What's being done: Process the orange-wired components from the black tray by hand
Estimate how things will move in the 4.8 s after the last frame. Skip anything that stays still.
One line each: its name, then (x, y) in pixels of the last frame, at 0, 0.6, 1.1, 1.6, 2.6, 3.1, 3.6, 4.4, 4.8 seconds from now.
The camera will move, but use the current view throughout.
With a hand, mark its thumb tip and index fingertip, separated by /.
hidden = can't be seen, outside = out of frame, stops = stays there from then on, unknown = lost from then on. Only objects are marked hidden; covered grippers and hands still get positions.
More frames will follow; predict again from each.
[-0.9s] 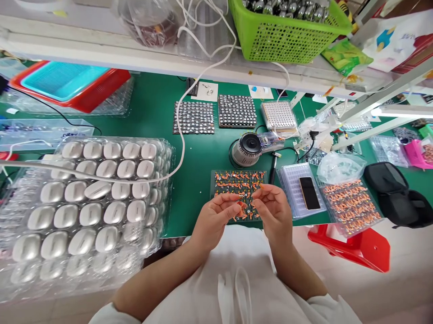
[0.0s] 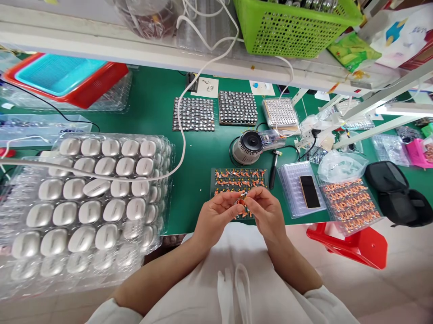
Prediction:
small orange-wired component: (242, 201) (242, 201) (243, 202) (241, 198) (243, 205) (241, 203) (239, 202) (238, 202) (237, 215)
left hand: (243, 206)/(240, 196) (243, 207)/(241, 197) (244, 210)/(241, 199) (241, 206)/(239, 197) (238, 215)/(238, 206) (238, 206)/(240, 202) (236, 199)/(237, 200) (235, 199)/(236, 202) (239, 210)/(236, 212)
right hand: (247, 199)/(248, 200) (247, 198)/(248, 199) (246, 197)/(247, 198) (244, 195)/(245, 181) (248, 199)/(248, 199) (244, 202)/(244, 201) (243, 201)/(240, 196) (242, 200)/(240, 198) (241, 210)/(239, 198)

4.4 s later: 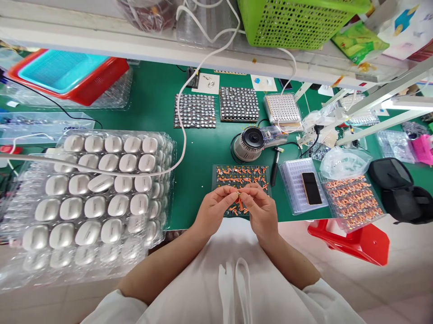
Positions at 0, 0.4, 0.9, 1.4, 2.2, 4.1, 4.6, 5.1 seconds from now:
clear tray of orange components: (354, 202) (354, 202) (354, 202) (354, 202) (354, 202) (352, 201) (365, 196) (350, 204)
small orange-wired component: (239, 197) (239, 210) (240, 199) (245, 209) hidden hidden hidden hidden
left hand: (236, 194)/(237, 197) (241, 205)/(237, 207) (239, 200)/(243, 200) (250, 206)/(247, 210) (243, 203)/(240, 206) (346, 228)/(337, 220) (354, 215)/(345, 205) unknown
right hand: (243, 196)/(241, 194) (242, 205)/(241, 193) (240, 199)/(239, 190) (245, 213)/(245, 211) (265, 212)/(264, 207) (389, 207)/(391, 206) unknown

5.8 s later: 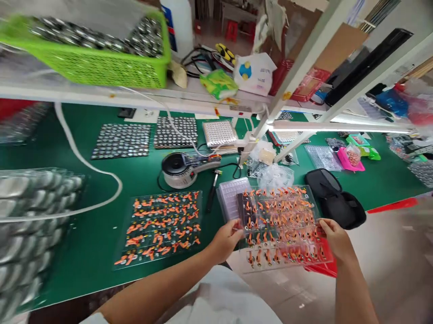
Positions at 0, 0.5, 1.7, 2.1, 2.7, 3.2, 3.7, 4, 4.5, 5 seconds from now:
clear tray of orange components: (280, 227) (168, 237) (152, 269) (164, 257) (175, 246) (158, 261) (169, 238) (167, 234) (154, 241) (163, 229)
left hand: (244, 232)/(244, 224) (108, 241)/(123, 222) unknown
right hand: (318, 221)/(317, 221) (221, 234)/(224, 235) (214, 288)/(210, 262) (214, 306)/(215, 275) outside/(194, 302) (225, 260)/(207, 249) (208, 235)/(204, 223) (202, 251)/(205, 233) (165, 282)/(169, 269) (170, 263)/(176, 253)

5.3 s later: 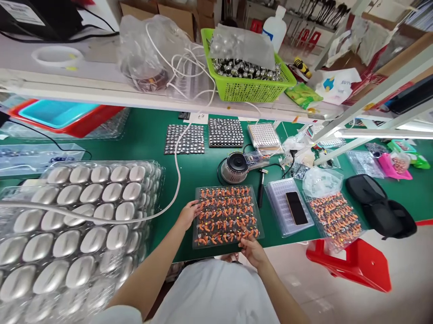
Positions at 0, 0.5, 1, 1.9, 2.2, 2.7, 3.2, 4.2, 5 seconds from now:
right hand: (242, 239)/(244, 229) (242, 238)/(243, 238) (246, 244)/(244, 247) (257, 211)/(258, 208) (241, 165)/(240, 163) (218, 149)/(219, 146) (234, 186)/(233, 190) (227, 215)/(231, 197) (219, 224)/(220, 209)

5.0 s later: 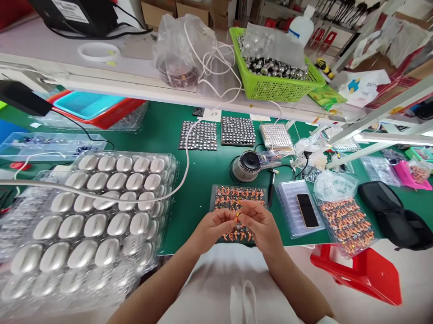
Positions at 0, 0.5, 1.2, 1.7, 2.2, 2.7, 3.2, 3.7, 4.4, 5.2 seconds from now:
left hand: (235, 221)/(235, 222) (238, 224)/(244, 218) (235, 225)/(242, 220) (235, 222)/(241, 218) (236, 221)/(242, 217) (237, 222)/(240, 217) (237, 223)/(240, 217) stops
right hand: (241, 217)/(241, 204) (245, 222)/(245, 204) (244, 222)/(241, 208) (243, 220)/(241, 207) (244, 219)/(240, 207) (248, 220)/(245, 201) (244, 220)/(242, 221) (242, 220)/(245, 224) (239, 221)/(244, 225) (239, 218)/(242, 219)

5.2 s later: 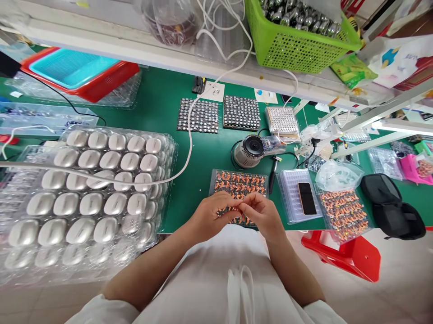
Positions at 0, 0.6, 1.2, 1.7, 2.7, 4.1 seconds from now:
small orange-wired component: (236, 208) (239, 204) (237, 207) (238, 200) (233, 216) hidden
left hand: (239, 213)/(245, 205) (235, 207)/(237, 198) (236, 209)/(229, 203) (234, 205)/(235, 203) (234, 220)/(231, 220) (216, 171)/(216, 175)
right hand: (241, 204)/(244, 205) (248, 210)/(244, 198) (241, 208)/(240, 210) (244, 203)/(242, 205) (235, 219)/(239, 213) (250, 131)/(250, 132)

